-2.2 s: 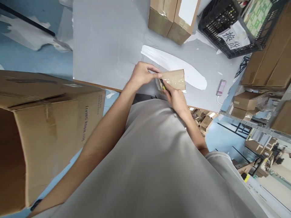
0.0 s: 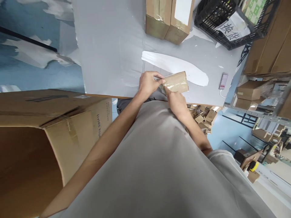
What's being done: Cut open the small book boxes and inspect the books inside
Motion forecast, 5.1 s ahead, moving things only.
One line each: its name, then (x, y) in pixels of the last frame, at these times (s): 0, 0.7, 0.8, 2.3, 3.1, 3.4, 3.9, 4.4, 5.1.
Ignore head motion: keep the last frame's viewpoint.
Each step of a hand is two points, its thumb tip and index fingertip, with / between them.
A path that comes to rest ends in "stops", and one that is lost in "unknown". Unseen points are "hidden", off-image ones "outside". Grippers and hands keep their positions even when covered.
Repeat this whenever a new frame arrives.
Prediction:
black and yellow utility knife: hidden hidden hidden (189, 86) (188, 92) (193, 91) (187, 88) (187, 89) (185, 91)
left hand: (165, 82)/(164, 79) (163, 83)/(163, 81) (163, 83)/(163, 81) (162, 90)/(161, 78) (168, 84)/(169, 72) (185, 91)/(186, 83) (185, 91)/(185, 85) stops
right hand: (170, 96)/(166, 88) (170, 98)/(165, 89) (171, 98)/(165, 90) (184, 84)/(185, 85) (183, 88)/(185, 90) (192, 89)/(189, 90) (187, 90)/(184, 87) (187, 90)/(184, 88) (186, 93)/(183, 92)

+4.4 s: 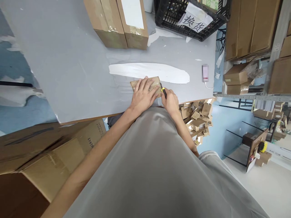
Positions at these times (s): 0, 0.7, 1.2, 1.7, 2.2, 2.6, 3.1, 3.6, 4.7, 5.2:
small taped cardboard box: (146, 87) (148, 89) (148, 90) (143, 93) (131, 93) (142, 93) (140, 93) (139, 93) (140, 94) (128, 96)
black and yellow utility knife: (164, 91) (163, 94) (164, 96) (171, 94) (156, 91) (163, 88) (138, 95) (136, 94) (170, 85) (155, 93)
left hand: (160, 94)/(160, 87) (159, 94)/(160, 88) (158, 94)/(158, 90) (141, 98)/(143, 91) (121, 102)/(115, 94) (131, 99)/(126, 93) (129, 99)/(126, 91) (128, 100)/(125, 90) (125, 100)/(120, 91) (109, 102)/(102, 95)
right hand: (163, 92)/(161, 91) (164, 96)/(161, 95) (165, 99)/(164, 100) (167, 92)/(167, 96) (147, 90)/(153, 93) (157, 89)/(161, 91) (135, 98)/(140, 95) (133, 96)/(138, 94) (168, 87)/(170, 86) (141, 92)/(150, 93)

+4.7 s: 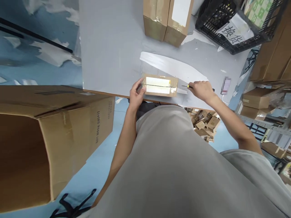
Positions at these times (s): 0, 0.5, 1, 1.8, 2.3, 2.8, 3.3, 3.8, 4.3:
small taped cardboard box: (159, 86) (148, 85) (169, 84) (171, 84) (171, 83) (173, 85) (172, 85) (171, 85) (169, 87)
black and yellow utility knife: (190, 87) (174, 90) (188, 78) (170, 93) (166, 94) (165, 95) (165, 97) (191, 85) (185, 95)
left hand: (145, 87)/(143, 78) (130, 85)/(126, 77) unknown
right hand: (187, 88)/(189, 88) (162, 85)/(168, 88) (177, 77)/(181, 80) (170, 95)/(169, 96) (166, 96)/(165, 96) (163, 97)/(165, 97) (164, 98)/(164, 98) (182, 86)/(184, 89) (180, 94)/(181, 100)

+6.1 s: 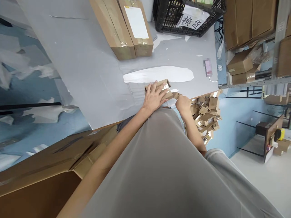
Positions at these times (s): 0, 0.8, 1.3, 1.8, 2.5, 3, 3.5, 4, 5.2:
left hand: (169, 99)/(170, 91) (149, 101)/(141, 93) (145, 99)/(143, 97) (145, 96)/(145, 99) (162, 89)/(161, 87) (156, 96)/(155, 94) (158, 97)/(156, 90) (161, 103)/(160, 103) (150, 106)/(147, 101)

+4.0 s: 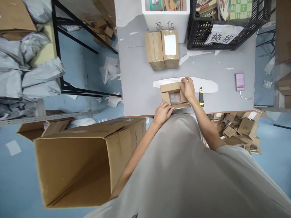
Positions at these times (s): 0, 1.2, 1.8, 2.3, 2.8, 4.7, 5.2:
small taped cardboard box: (175, 97) (175, 100) (174, 100) (174, 99) (173, 99) (172, 113) (172, 113)
small pink book: (176, 97) (176, 97) (180, 98) (179, 98) (176, 98) (173, 93) (168, 97)
white translucent wrapping paper: (176, 97) (176, 97) (180, 98) (179, 98) (176, 98) (171, 93) (173, 82)
left hand: (173, 108)/(174, 109) (165, 109)/(164, 104) (175, 102)/(178, 100) (174, 99)/(175, 98) (169, 97)/(171, 97) (163, 93)/(167, 91) (160, 90)/(162, 90)
right hand: (181, 84)/(180, 80) (191, 101)/(191, 93) (185, 103)/(184, 98) (186, 103)/(184, 98) (186, 101)/(184, 97) (184, 75)/(183, 82) (202, 76)/(203, 77)

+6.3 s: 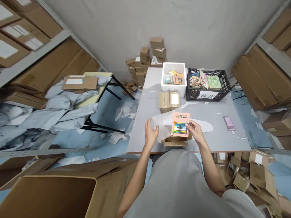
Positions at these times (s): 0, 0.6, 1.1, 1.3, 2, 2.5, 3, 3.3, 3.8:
small pink book: (181, 125) (166, 117) (153, 105) (150, 106) (148, 103) (161, 97) (160, 95) (156, 94) (155, 95)
left hand: (159, 124)/(154, 119) (165, 127)/(164, 131) (146, 123)/(153, 125) (146, 122)/(153, 124) (151, 122)/(157, 122) (152, 117)/(141, 105) (155, 113)/(154, 113) (154, 114)/(152, 114) (154, 116)/(152, 116)
right hand: (185, 124)/(184, 124) (171, 115)/(171, 113) (162, 102)/(159, 97) (170, 111)/(168, 103) (150, 122)/(144, 113) (171, 104)/(170, 100) (175, 102)/(175, 92) (169, 109)/(165, 99) (168, 112)/(162, 102)

